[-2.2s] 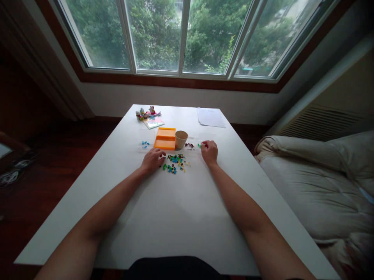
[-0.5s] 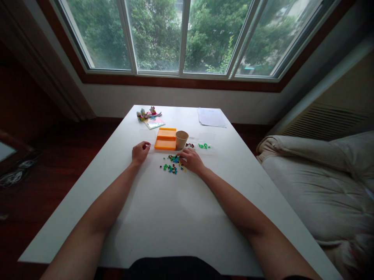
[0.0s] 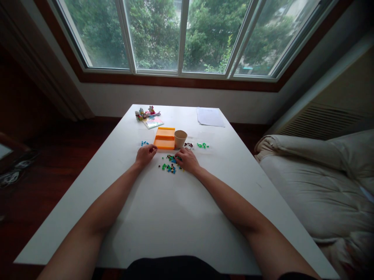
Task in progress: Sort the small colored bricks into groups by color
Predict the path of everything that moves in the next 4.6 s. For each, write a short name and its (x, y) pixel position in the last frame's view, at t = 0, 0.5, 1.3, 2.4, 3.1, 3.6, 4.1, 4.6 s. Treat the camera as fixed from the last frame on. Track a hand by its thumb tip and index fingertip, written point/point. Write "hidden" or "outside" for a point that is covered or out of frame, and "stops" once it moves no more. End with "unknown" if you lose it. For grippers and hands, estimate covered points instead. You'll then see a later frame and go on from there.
left hand: (156, 150)/(157, 149) (157, 150)/(157, 150) (158, 152)/(159, 152) (165, 161)/(168, 160) stops
right hand: (176, 158)/(175, 157) (170, 162)/(171, 160) (188, 145)/(189, 145) (185, 150)/(183, 148) (184, 161)/(181, 161) (185, 165)/(182, 164) (183, 165)/(181, 164) (180, 161)/(181, 160)

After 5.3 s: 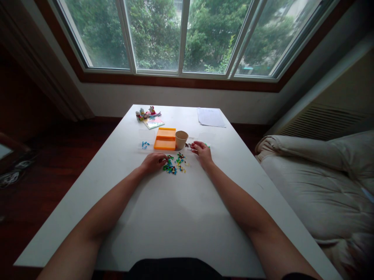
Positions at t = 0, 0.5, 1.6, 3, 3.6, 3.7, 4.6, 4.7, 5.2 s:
right hand: (195, 145)/(194, 143) (182, 156)/(179, 153) (185, 151)/(181, 148) (177, 161)/(177, 161) (205, 144)/(205, 143) (206, 144)/(206, 142) (200, 146)/(198, 145) (200, 147)/(197, 145) (192, 151)/(188, 151)

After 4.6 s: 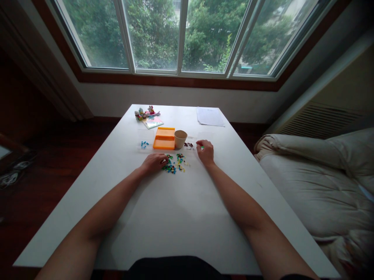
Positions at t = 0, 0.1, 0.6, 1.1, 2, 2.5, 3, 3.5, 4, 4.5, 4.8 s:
left hand: (167, 162)/(168, 163) (167, 163)/(168, 163) (167, 161)/(169, 161) (153, 146)/(154, 145) (144, 144)/(145, 143) (154, 150)/(156, 150) (162, 157)/(163, 157) (162, 161)/(164, 161) (163, 161)/(166, 161) (166, 161)/(170, 160) (166, 161)/(169, 160)
right hand: (199, 145)/(197, 144) (198, 146)/(196, 144) (190, 150)/(187, 150) (189, 152)/(185, 152) (177, 160)/(175, 161) (166, 174)/(163, 171) (166, 172)/(165, 171) (203, 143)/(202, 143) (184, 153)/(183, 154) (183, 158)/(180, 157) (183, 157)/(181, 156)

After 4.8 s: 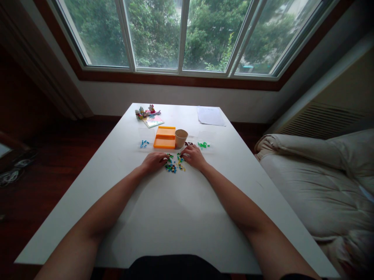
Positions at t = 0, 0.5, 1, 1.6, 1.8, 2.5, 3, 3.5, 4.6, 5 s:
left hand: (167, 160)/(170, 159) (167, 160)/(171, 159) (169, 162)/(172, 161) (168, 161)/(170, 160) (166, 161)/(169, 159) (168, 161)/(169, 161) (166, 156)/(167, 157) (154, 147)/(155, 146) (145, 143)/(144, 143) (144, 143)/(144, 142)
right hand: (184, 156)/(181, 155) (182, 158)/(181, 156) (189, 150)/(187, 150) (195, 144)/(193, 140) (194, 145)/(192, 143) (187, 150)/(184, 150) (184, 157)/(181, 157) (182, 157)/(180, 157) (182, 158)/(180, 158) (184, 163)/(181, 162)

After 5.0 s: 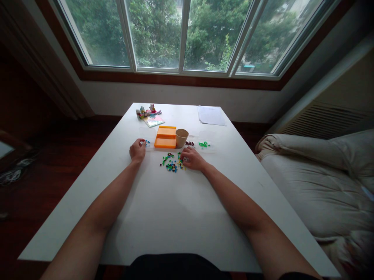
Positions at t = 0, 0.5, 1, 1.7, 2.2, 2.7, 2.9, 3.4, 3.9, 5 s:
left hand: (145, 142)/(145, 142) (150, 144)/(151, 142) (154, 147)/(156, 145) (156, 148)/(158, 146) stops
right hand: (184, 162)/(182, 161) (182, 163)/(180, 162) (180, 158)/(180, 159) (193, 144)/(192, 143) (197, 143)/(197, 140) (205, 141)/(205, 137) (193, 145)/(190, 144) (170, 165)/(165, 161) (169, 166)/(163, 162) (197, 143)/(196, 147)

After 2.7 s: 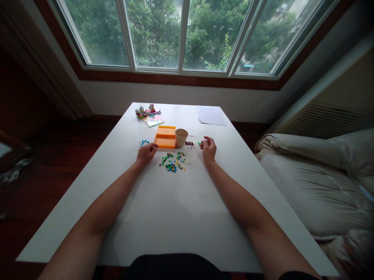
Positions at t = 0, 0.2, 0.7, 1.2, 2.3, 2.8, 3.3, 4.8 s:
pile of small mixed-color bricks: (172, 163) (172, 163) (172, 163) (172, 163) (172, 163) (172, 163) (172, 163) (184, 159)
small green brick: hidden hidden hidden hidden hidden (218, 160) (203, 156) hidden
left hand: (156, 148)/(158, 147) (156, 148)/(158, 148) (157, 148)/(158, 148) (157, 148)/(159, 148) (157, 149)/(159, 149) (157, 149)/(159, 149) (157, 149)/(159, 149) (183, 168)/(184, 154)
right hand: (205, 141)/(204, 138) (192, 145)/(189, 144) (169, 165)/(164, 162) (168, 167)/(162, 163) (196, 143)/(196, 147) (217, 154)/(219, 154) (206, 158)/(205, 158) (184, 167)/(189, 159)

